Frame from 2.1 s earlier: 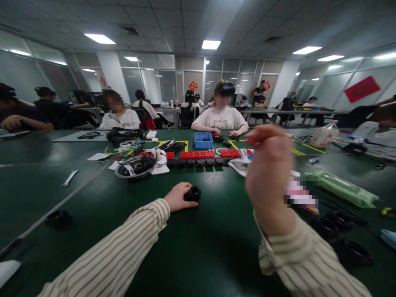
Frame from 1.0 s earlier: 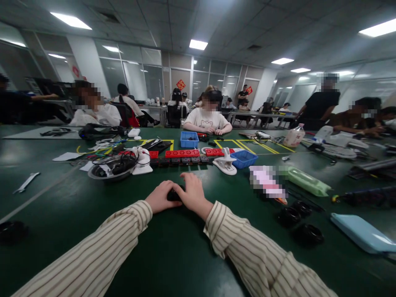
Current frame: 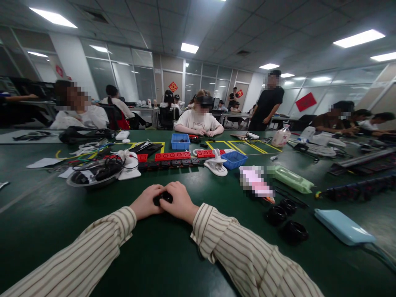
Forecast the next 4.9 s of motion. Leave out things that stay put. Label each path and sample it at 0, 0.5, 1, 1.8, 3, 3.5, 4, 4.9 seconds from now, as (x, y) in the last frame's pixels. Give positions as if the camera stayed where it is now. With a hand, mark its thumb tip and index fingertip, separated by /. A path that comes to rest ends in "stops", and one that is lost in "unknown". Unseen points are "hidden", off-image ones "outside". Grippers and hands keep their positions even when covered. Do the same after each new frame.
left hand: (164, 207)/(168, 196) (168, 209)/(167, 189) (165, 210)/(168, 198) (164, 206)/(168, 199) (166, 209)/(168, 194) (164, 208)/(166, 199) (169, 213)/(171, 194) (172, 211)/(168, 201)
right hand: (160, 201)/(162, 195) (158, 198)/(165, 187) (163, 203)/(158, 201) (162, 205)/(158, 202) (155, 205)/(160, 193) (159, 202)/(161, 198) (156, 202)/(163, 190) (259, 224)/(254, 202)

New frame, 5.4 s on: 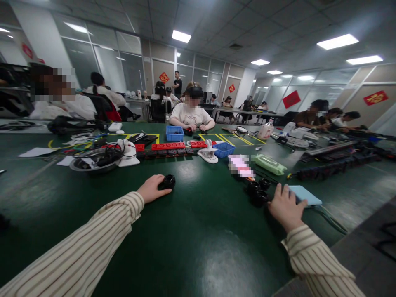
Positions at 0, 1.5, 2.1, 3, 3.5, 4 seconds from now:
right hand: (273, 199)/(282, 186) (164, 183)/(166, 175) (167, 186)/(162, 185) (166, 187)/(163, 185) (162, 182)/(169, 178) (166, 190)/(162, 190)

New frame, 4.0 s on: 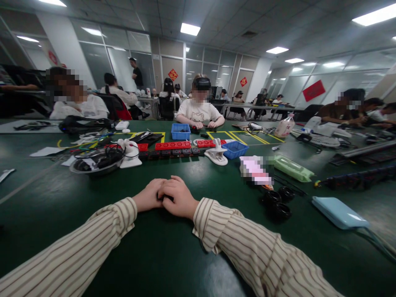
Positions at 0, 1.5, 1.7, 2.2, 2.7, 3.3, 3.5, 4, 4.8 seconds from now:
black plastic threaded ring: hidden (165, 191) (169, 187) (168, 190) (166, 192) (168, 190) (167, 191) (163, 193) (198, 183)
black plastic round socket: hidden hidden hidden hidden hidden hidden hidden (159, 197) (173, 192)
left hand: (167, 202)/(172, 188) (174, 201)/(170, 188) (171, 201)/(171, 188) (169, 203)/(172, 187) (167, 200)/(172, 190) (171, 207)/(172, 182) (171, 204)/(171, 189) (167, 203)/(171, 193) (168, 201)/(168, 176)
right hand: (165, 199)/(160, 199) (159, 183)/(168, 174) (160, 191)/(169, 185) (158, 198)/(162, 183) (161, 196)/(164, 188) (158, 196)/(166, 183) (157, 198)/(166, 187) (163, 194)/(159, 187) (194, 184)/(201, 175)

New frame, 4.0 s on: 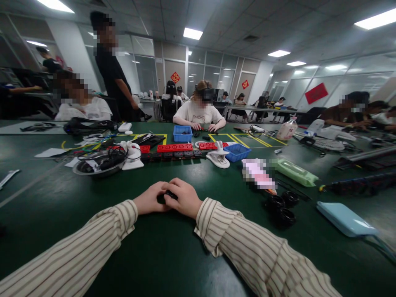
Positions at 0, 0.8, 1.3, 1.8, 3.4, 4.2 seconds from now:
black plastic threaded ring: (165, 196) (200, 187) (200, 187) (200, 187) hidden hidden
black plastic round socket: (160, 200) (174, 194) (238, 219) (351, 263) (303, 219) (303, 219)
left hand: (169, 206)/(173, 196) (169, 205)/(170, 178) (161, 188)/(153, 178) (163, 189)/(156, 177) (160, 190)/(156, 179) (158, 190)/(156, 179)
right hand: (165, 197)/(161, 190) (196, 187)/(203, 179) (162, 225)/(150, 219) (340, 263)/(342, 245) (230, 265)/(214, 256) unknown

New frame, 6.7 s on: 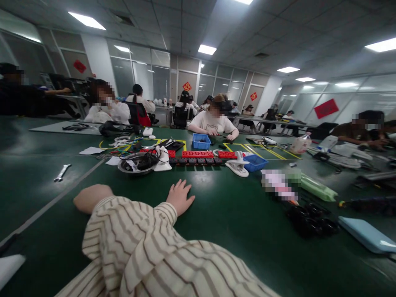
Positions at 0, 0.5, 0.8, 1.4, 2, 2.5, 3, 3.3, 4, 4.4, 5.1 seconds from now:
left hand: (195, 197)/(192, 187) (202, 212)/(198, 215) (197, 221)/(197, 201) (196, 194)/(199, 187) (195, 186)/(195, 179) (196, 187)/(195, 180) (197, 188)/(195, 179) (197, 188)/(195, 183) (195, 186)/(194, 179) (196, 186)/(196, 182) (203, 190)/(199, 176)

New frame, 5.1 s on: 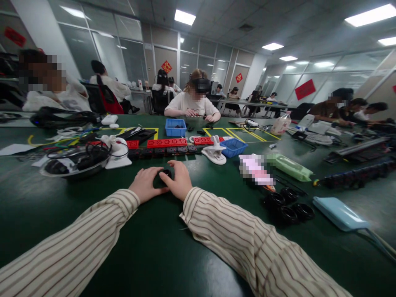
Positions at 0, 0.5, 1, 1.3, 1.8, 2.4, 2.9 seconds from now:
left hand: (167, 187)/(163, 169) (167, 185)/(167, 179) (168, 186)/(166, 172) (166, 184)/(166, 176) (165, 188)/(166, 174) (163, 188)/(165, 182) (165, 187)/(165, 178)
right hand: (160, 174)/(167, 164) (164, 175)/(162, 176) (160, 173)/(166, 168) (160, 176)/(162, 175) (156, 178)/(161, 170) (161, 183)/(157, 183) (157, 175)/(166, 172)

